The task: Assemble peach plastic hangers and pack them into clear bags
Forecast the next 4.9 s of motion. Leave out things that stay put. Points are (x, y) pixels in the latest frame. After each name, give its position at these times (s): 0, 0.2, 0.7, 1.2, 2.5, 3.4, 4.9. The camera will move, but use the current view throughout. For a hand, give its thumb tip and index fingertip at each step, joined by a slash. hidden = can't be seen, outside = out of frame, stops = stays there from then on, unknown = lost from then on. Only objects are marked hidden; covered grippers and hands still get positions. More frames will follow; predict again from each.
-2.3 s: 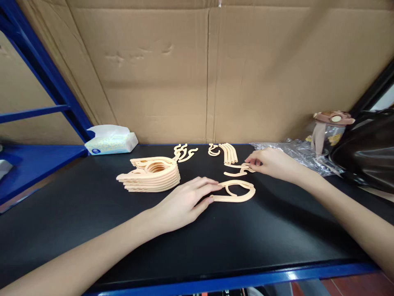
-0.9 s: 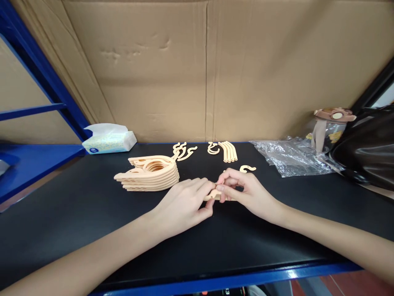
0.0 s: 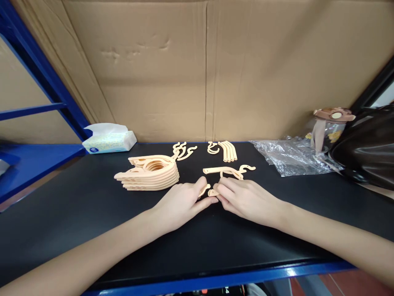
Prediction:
peach folding hanger: (230, 180) (233, 178) (233, 178) (233, 179) (233, 175) (233, 176) (204, 205)
peach hanger end piece: (204, 190) (205, 191) (206, 195) (205, 198) (212, 178) (207, 196) (209, 184)
left hand: (215, 198)/(200, 199) (215, 196)/(201, 200) (210, 198)/(200, 202) (210, 200)/(199, 201) (204, 198)/(218, 200) (207, 202)/(211, 189) (202, 189)/(205, 189)
right hand: (222, 194)/(222, 198) (221, 194)/(220, 197) (219, 198)/(222, 200) (220, 198)/(225, 201) (232, 167)/(227, 168) (235, 168)/(228, 169) (218, 197)/(221, 196)

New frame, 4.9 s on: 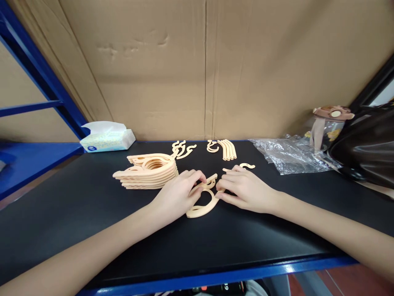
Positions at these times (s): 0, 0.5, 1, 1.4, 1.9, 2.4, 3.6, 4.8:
peach folding hanger: (203, 203) (202, 204) (200, 202) (201, 204) (201, 192) (200, 186) (203, 187) (207, 190)
peach hanger end piece: (208, 182) (208, 180) (209, 176) (210, 175) (209, 173) (207, 170) (211, 174) (214, 179)
peach hanger end piece: (246, 166) (239, 169) (242, 175) (245, 179) (232, 174) (228, 175) (229, 181) (230, 185)
left hand: (201, 187)/(205, 187) (200, 185)/(204, 185) (201, 186)/(208, 187) (210, 219)/(212, 209) (211, 198)/(209, 201) (211, 191)/(207, 197) (212, 195)/(220, 190) (214, 199)/(221, 198)
right hand: (217, 195)/(221, 194) (228, 170)/(232, 174) (239, 166)/(248, 172) (241, 172)/(238, 172) (230, 177)/(230, 176) (229, 173)/(228, 177) (219, 188)/(235, 192) (222, 191)/(221, 182)

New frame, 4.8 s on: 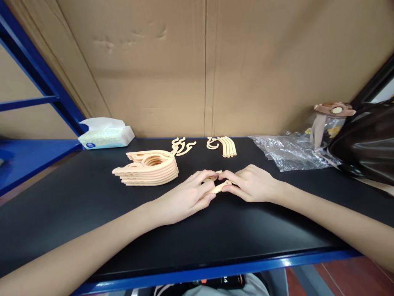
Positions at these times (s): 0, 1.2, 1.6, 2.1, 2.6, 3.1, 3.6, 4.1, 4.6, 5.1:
peach folding hanger: (207, 186) (203, 192) (200, 189) (204, 194) (219, 204) (224, 211) (148, 157) (145, 158) stops
peach hanger end piece: (214, 175) (202, 165) (201, 163) (201, 167) (210, 176) hidden hidden hidden (122, 152) (122, 152)
peach hanger end piece: (230, 182) (240, 182) (239, 179) (228, 182) (235, 189) hidden hidden hidden (113, 168) (113, 168)
peach curved hanger arm: (230, 146) (230, 146) (230, 146) (230, 146) (230, 146) (230, 146) (229, 146) (232, 163) (233, 175) (229, 175)
peach curved hanger arm: (233, 146) (233, 146) (233, 146) (233, 146) (233, 146) (233, 146) (233, 145) (240, 161) (245, 170) (241, 177)
peach hanger hook: (212, 142) (212, 142) (212, 142) (212, 142) (212, 142) (212, 142) (212, 142) (211, 142) (214, 170) (206, 184)
peach hanger hook: (211, 146) (211, 146) (211, 146) (211, 146) (211, 146) (211, 146) (211, 146) (209, 143) (208, 166) (201, 176)
left hand: (214, 195)/(221, 194) (216, 202)/(209, 185) (207, 181)/(208, 167) (196, 182)/(207, 166) (196, 185)/(217, 178) (226, 226)/(228, 184) (142, 158)/(144, 142) (204, 151)/(214, 143) (202, 182)/(217, 175) (187, 188)/(199, 189)
right hand: (222, 187)/(220, 179) (237, 193)/(226, 188) (231, 154)/(240, 159) (231, 198)/(225, 188) (242, 187)/(226, 189) (235, 153)/(231, 155) (229, 137)/(229, 140) (249, 153)/(234, 153) (243, 172)/(237, 172) (246, 177)/(230, 177)

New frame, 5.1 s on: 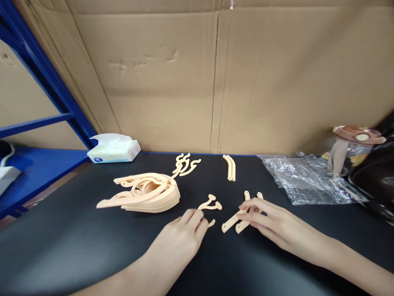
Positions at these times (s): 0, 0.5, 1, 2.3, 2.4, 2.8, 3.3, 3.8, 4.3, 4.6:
peach curved hanger arm: (236, 217) (237, 215) (237, 215) (241, 200) (242, 199) (228, 211) (230, 217) (231, 219) (229, 222) (224, 220)
peach curved hanger arm: (249, 219) (248, 235) (247, 228) (253, 212) stops
peach hanger hook: (209, 209) (215, 212) (215, 211) (257, 156) (258, 161) (246, 178) (244, 181) (243, 185) (242, 185) (236, 182)
peach hanger hook: (205, 205) (211, 208) (211, 207) (220, 191) stops
left hand: (189, 228)/(202, 227) (195, 215)/(204, 215) (193, 220)/(204, 217) (246, 211)/(237, 204) (240, 211)/(237, 210) (222, 219)/(233, 209) (225, 224)/(228, 233) (226, 227)/(221, 238) (226, 229)/(225, 237) (222, 227)/(221, 235)
right hand: (254, 223)/(236, 220) (247, 247)/(241, 252) (250, 235)/(237, 229) (255, 169)/(254, 171) (254, 171)/(252, 174) (246, 187)/(241, 187) (243, 194)/(240, 198) (241, 200)/(235, 204) (240, 206)/(236, 209) (234, 206)/(233, 208)

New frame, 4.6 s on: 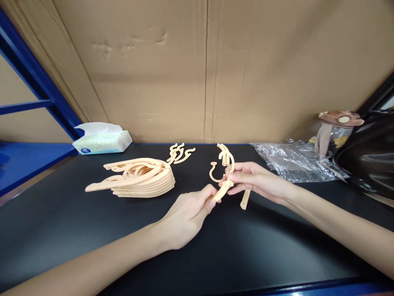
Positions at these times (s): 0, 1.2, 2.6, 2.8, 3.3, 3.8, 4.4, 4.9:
peach curved hanger arm: (219, 195) (189, 217) (194, 223) (198, 223) (211, 210) (221, 219) (246, 199) (234, 197)
peach curved hanger arm: (246, 196) (251, 193) (227, 203) (228, 207) (237, 190) (222, 178) (243, 184) (238, 181)
peach hanger hook: (230, 164) (204, 171) (212, 175) (215, 178) (205, 182) (220, 187) (248, 191) (245, 184)
peach hanger hook: (213, 174) (213, 174) (213, 174) (213, 174) (213, 174) (213, 174) (213, 175) (206, 206)
left hand: (216, 199)/(216, 208) (214, 185)/(216, 189) (221, 196)/(225, 200) (222, 201)/(225, 205) (221, 209)/(214, 222) (224, 231)/(226, 217) (215, 200)/(221, 181) (212, 203)/(212, 201)
right hand: (227, 176)/(226, 180) (246, 178)/(259, 183) (229, 207)/(228, 212) (228, 209)/(230, 217) (229, 194)/(230, 182) (232, 193)/(227, 192) (253, 177)/(251, 178) (236, 198)/(238, 204)

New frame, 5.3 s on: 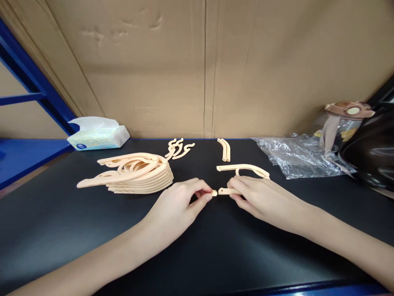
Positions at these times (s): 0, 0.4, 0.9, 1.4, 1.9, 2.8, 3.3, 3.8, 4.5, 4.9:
peach curved hanger arm: (232, 192) (231, 194) (234, 203) (236, 203) (236, 201) (240, 193) (241, 193) (241, 192) (240, 190) (238, 194)
peach curved hanger arm: (243, 167) (242, 166) (245, 171) (249, 173) (250, 173) (253, 165) (255, 165) (254, 164) (251, 162) (247, 162)
peach hanger hook: (243, 173) (241, 172) (245, 178) (247, 179) (248, 179) (250, 171) (252, 171) (251, 170) (249, 168) (246, 168)
peach hanger hook: (211, 194) (208, 189) (211, 180) (211, 169) (212, 159) stops
peach hanger end piece: (185, 150) (185, 150) (185, 150) (185, 150) (194, 164) (215, 198) (222, 193) (216, 195) (216, 186) (215, 192)
peach hanger end piece: (179, 149) (179, 149) (179, 149) (179, 149) (185, 157) (200, 176) hidden hidden hidden hidden
peach hanger end piece: (174, 147) (174, 147) (174, 147) (174, 147) (175, 156) (177, 173) (186, 151) stops
left hand: (210, 193)/(212, 200) (204, 188)/(204, 200) (197, 187)/(205, 183) (216, 157)/(205, 146) unknown
right hand: (235, 194)/(238, 200) (234, 196)/(239, 203) (237, 205)/(246, 212) (238, 206)/(247, 212) (241, 205)/(248, 211) (243, 193)/(250, 200) (246, 193)/(251, 201) (246, 192)/(252, 199) (245, 190)/(252, 198) (239, 196)/(247, 201)

